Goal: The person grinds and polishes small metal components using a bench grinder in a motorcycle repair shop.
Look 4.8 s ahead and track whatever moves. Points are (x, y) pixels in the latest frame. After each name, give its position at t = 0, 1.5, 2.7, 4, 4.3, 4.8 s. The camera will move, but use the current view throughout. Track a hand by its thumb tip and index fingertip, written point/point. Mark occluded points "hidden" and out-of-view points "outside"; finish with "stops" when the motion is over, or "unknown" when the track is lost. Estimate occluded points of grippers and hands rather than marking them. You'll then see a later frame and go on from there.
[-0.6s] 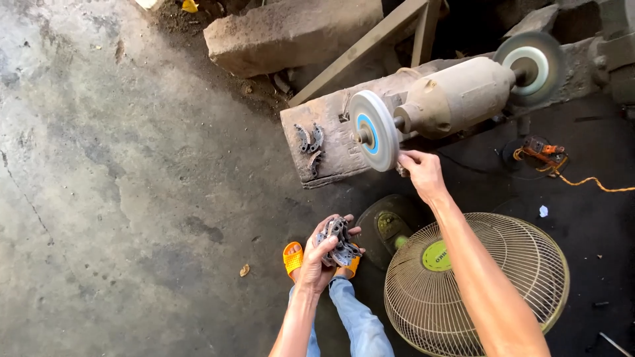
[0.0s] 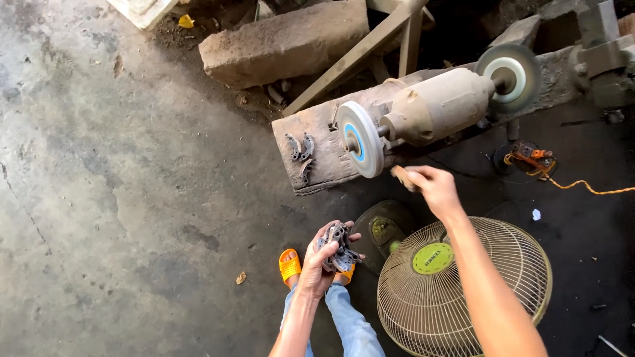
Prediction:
bunch of curved metal brake shoes: (340, 248) (334, 252) (334, 251) (257, 238) (254, 229) (254, 229)
curved metal brake shoe: (403, 178) (394, 168) (396, 179) (274, 230) (270, 244) (270, 244)
left hand: (334, 244)/(338, 222) (329, 249)/(333, 226) (329, 248)/(333, 224) (264, 240)/(249, 235) (263, 253)/(256, 247) (315, 209)/(307, 203)
right hand: (408, 173)/(403, 170) (397, 162)/(390, 159) (403, 174)/(392, 169) (275, 231)/(276, 227) (280, 247)/(279, 244) (347, 240)/(341, 246)

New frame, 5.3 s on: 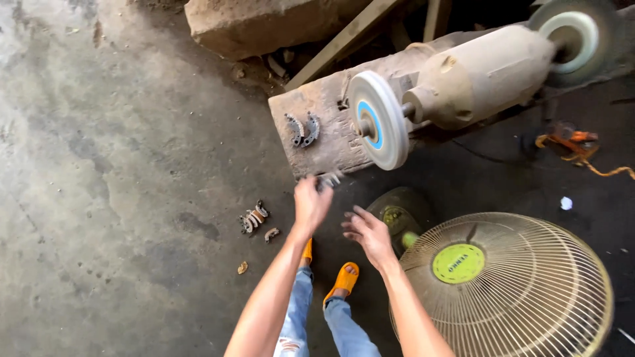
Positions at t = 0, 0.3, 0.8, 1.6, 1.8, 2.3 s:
curved metal brake shoe: (328, 180) (378, 205) (386, 179) (387, 175) (390, 174) (401, 173)
left hand: (328, 187)/(321, 186) (370, 208)/(367, 199) (375, 185)/(371, 184) (379, 178)/(377, 179) (381, 177)/(379, 178) (389, 175)/(387, 176)
right hand: (358, 219)/(355, 211) (380, 210)/(374, 205) (390, 183)/(386, 181) (395, 176)/(393, 174) (398, 176)/(395, 172) (406, 175)/(403, 171)

